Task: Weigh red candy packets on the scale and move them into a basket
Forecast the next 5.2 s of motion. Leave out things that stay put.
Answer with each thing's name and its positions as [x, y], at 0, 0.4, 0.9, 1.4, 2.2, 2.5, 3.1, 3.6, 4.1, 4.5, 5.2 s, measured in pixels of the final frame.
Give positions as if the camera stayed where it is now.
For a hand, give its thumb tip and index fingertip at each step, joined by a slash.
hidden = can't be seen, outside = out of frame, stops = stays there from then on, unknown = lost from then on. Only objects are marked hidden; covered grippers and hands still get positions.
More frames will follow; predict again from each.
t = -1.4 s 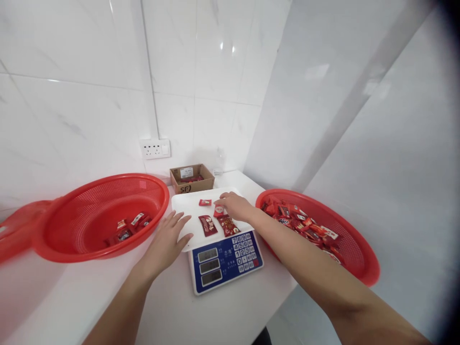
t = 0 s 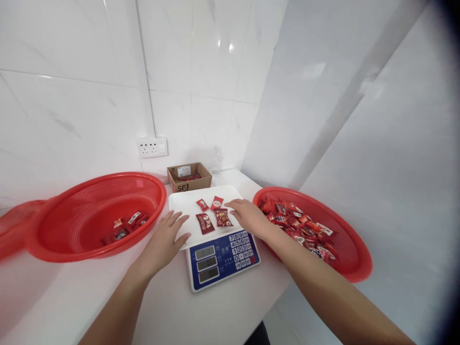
dark red packet with nut picture: [223, 218] [223, 218] [223, 218] [223, 218] [223, 218] [223, 218] [223, 218] [231, 214] stops
crimson candy packet with round white label: hidden hidden hidden [273, 215] [216, 208] [215, 216] [215, 221] stops
small orange-red candy packet: hidden hidden hidden [273, 205] [219, 193] [216, 200] [221, 198] [230, 202] [233, 200] hidden hidden
right hand: [232, 211]/[224, 205] [291, 209]/[282, 202] [275, 229]/[268, 222] [273, 206]/[273, 208] [218, 198]/[219, 200] [217, 203]/[219, 202] [220, 201]/[221, 201] [227, 206]/[227, 204] [235, 205]/[233, 202] [297, 213]/[296, 203] [303, 215]/[304, 202]

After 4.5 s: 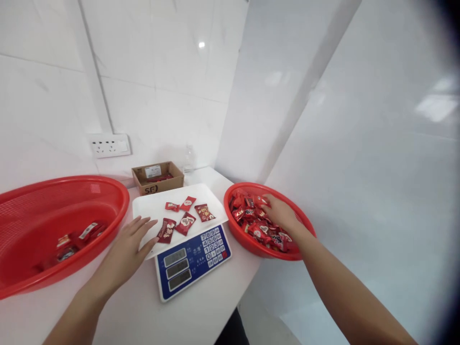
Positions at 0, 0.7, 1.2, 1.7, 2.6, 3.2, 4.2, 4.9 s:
right hand: [262, 206]/[261, 197] [266, 208]/[268, 196] [260, 241]/[244, 233] [266, 213]/[261, 209] [257, 228]/[249, 222] [264, 231]/[257, 231] [256, 240]/[254, 242] [262, 218]/[261, 219]

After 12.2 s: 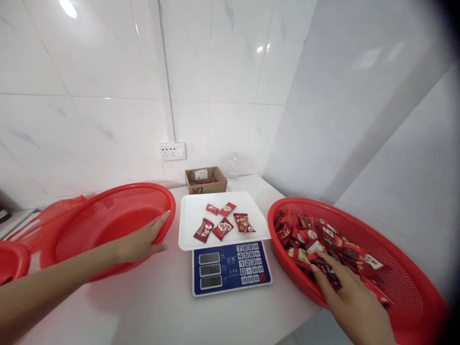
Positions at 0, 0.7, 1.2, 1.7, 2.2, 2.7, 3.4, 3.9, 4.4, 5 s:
dark red packet with nut picture: [244, 223] [244, 223] [244, 223] [244, 223] [249, 228] [208, 227] [137, 224] stops
small red candy packet: [213, 209] [197, 202] [187, 197] hidden hidden hidden hidden hidden hidden hidden
crimson candy packet with round white label: [223, 228] [221, 219] [191, 229] [160, 239] [126, 251] stops
left hand: [166, 242]/[166, 210] [229, 222]/[223, 214] [188, 201]/[189, 198] [178, 201]/[175, 194] [256, 225]/[247, 215] [239, 222]/[241, 214] [152, 202]/[151, 197] [137, 205]/[163, 203] [110, 223]/[163, 198] [203, 249]/[205, 222]

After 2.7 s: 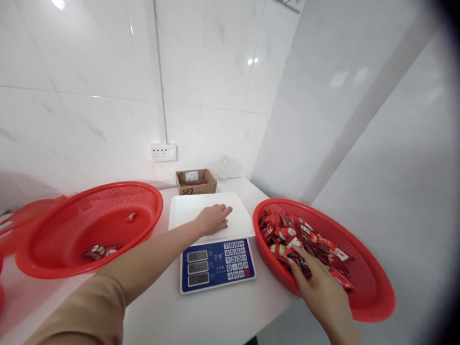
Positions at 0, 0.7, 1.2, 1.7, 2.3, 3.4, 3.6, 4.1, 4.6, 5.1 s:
dark red packet with nut picture: [196, 225] [127, 223] stops
crimson and white candy packet: hidden hidden hidden hidden hidden hidden [268, 215] [199, 208] stops
bright red and white candy packet: hidden hidden hidden hidden hidden [292, 214] [277, 201] [229, 192] hidden hidden
left hand: [227, 221]/[229, 214] [142, 201]/[141, 196] [127, 203]/[153, 201] [100, 219]/[154, 196] [192, 246]/[194, 220] [189, 245]/[192, 226] [189, 245]/[192, 227] [184, 244]/[188, 224] stops

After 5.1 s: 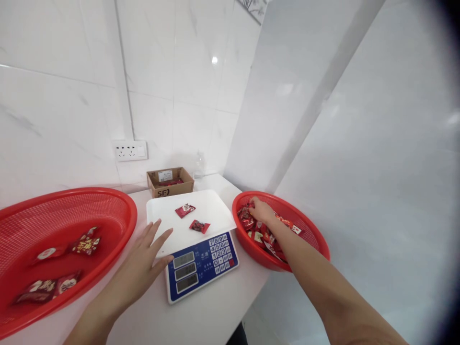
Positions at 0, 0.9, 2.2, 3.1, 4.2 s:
red and yellow snack packet: [252, 205] [193, 218] stops
dark red and white snack packet: hidden hidden hidden [273, 212] [184, 252]
left hand: [168, 253]/[172, 230] [170, 253]/[173, 231] [171, 254]/[174, 233] [172, 253]/[175, 232] [185, 253]/[190, 235]
right hand: [251, 208]/[250, 203] [195, 233]/[196, 213] [240, 227]/[240, 211] [266, 216]/[265, 214] [197, 244]/[196, 228]

